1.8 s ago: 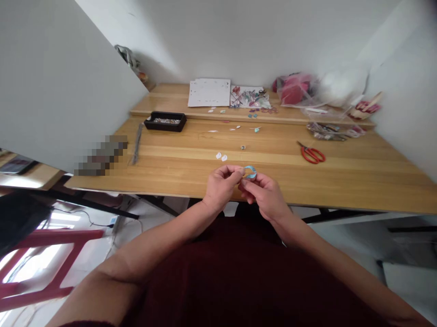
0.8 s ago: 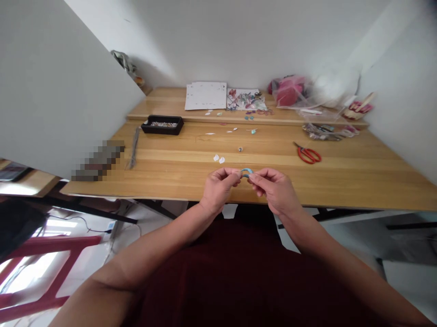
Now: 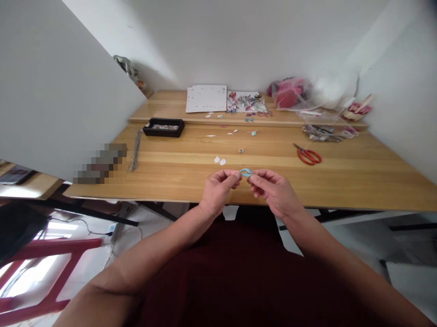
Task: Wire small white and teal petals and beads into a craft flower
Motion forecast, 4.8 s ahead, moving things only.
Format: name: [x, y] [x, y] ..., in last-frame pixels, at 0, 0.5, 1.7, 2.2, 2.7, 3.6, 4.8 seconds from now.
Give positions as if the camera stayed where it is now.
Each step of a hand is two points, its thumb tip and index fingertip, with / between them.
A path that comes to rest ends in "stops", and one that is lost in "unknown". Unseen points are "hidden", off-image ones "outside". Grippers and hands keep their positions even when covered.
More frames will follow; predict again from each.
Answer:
left hand: [241, 173]/[240, 178] [243, 174]/[242, 178] [247, 178]/[242, 182] [248, 182]/[245, 182] [242, 179]/[246, 180] [247, 177]/[242, 181] [244, 176]/[241, 181]
right hand: [250, 176]/[252, 178] [251, 178]/[253, 181] [249, 178]/[248, 174] [250, 177]/[250, 178] [251, 176]/[252, 178] [249, 174]/[251, 180] [245, 180]/[242, 173]

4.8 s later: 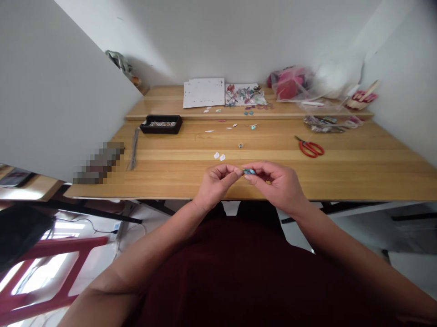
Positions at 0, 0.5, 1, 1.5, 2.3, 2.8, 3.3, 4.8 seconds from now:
right hand: [246, 175]/[242, 168] [245, 176]/[243, 169] [251, 170]/[255, 175] [255, 168]/[256, 174] [251, 168]/[253, 173] [250, 170]/[254, 175] [245, 176]/[247, 172] [248, 169]/[251, 176]

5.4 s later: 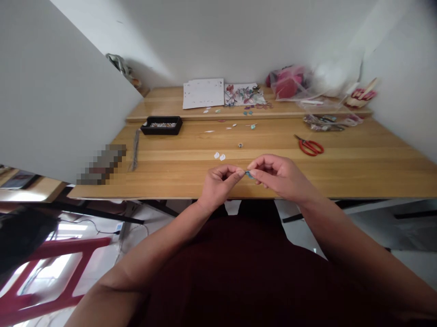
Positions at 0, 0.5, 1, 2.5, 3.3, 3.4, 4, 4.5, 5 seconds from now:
teal petal on thin wire: [249, 174] [250, 167] [251, 166] [246, 155] [245, 131] [244, 129] [243, 120] [245, 123] [244, 126]
left hand: [246, 172]/[243, 175] [246, 170]/[244, 170] [247, 169]/[245, 170] [242, 154]/[240, 159] [242, 131]/[239, 137] [243, 128]/[240, 134] [240, 119]/[239, 126] [243, 123]/[240, 127] [241, 125]/[241, 130]
right hand: [250, 173]/[251, 173] [248, 169]/[247, 166] [249, 170]/[247, 166] [247, 153]/[246, 154] [242, 131]/[244, 134] [241, 128]/[244, 132] [241, 118]/[245, 123] [244, 121]/[248, 126] [244, 124]/[247, 129]

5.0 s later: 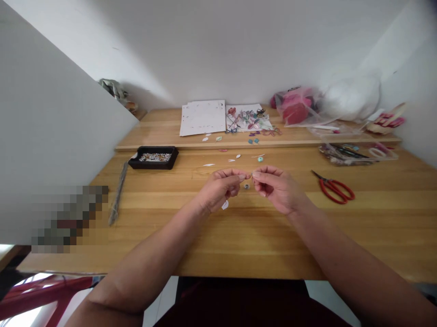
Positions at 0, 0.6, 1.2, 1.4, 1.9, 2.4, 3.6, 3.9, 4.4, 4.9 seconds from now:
teal petal on thin wire: [253, 176] [252, 175] [252, 179] [253, 182] [254, 177] [256, 178] [256, 177] [255, 177] [260, 171] [263, 169]
left hand: [248, 176]/[248, 178] [251, 178]/[248, 179] [245, 181]/[244, 184] [245, 178]/[240, 182] [249, 182]/[246, 187] [246, 179]/[243, 184] [244, 182]/[242, 178] [243, 171]/[244, 163] [250, 167]/[252, 166] [258, 182]/[254, 186]
right hand: [252, 175]/[256, 178] [253, 173]/[256, 176] [251, 180]/[250, 182] [249, 183]/[251, 186] [252, 173]/[257, 180] [252, 180]/[252, 183] [256, 173]/[256, 176] [255, 176]/[254, 179] [262, 173]/[262, 174] [257, 171]/[258, 173]

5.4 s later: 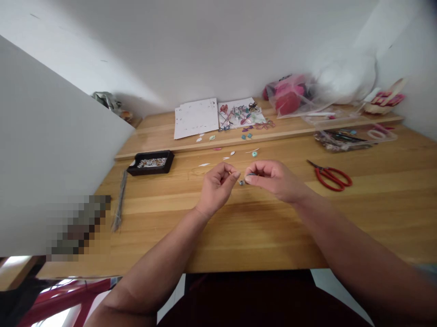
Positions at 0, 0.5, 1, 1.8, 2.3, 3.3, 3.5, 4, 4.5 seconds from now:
right hand: [244, 178]/[247, 182] [246, 167]/[251, 172] [247, 174]/[245, 176] [245, 171]/[249, 173] [245, 170]/[246, 172] [243, 171]/[247, 176] [244, 172]/[247, 176] [248, 171]/[248, 173] [242, 171]/[244, 175]

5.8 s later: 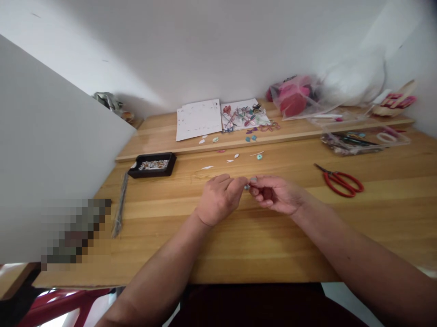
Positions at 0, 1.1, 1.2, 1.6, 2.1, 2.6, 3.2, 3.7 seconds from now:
teal petal on thin wire: [251, 184] [254, 180] [254, 182] [257, 176] stops
right hand: [250, 183]/[253, 186] [251, 173]/[251, 183] [249, 178]/[254, 184] stops

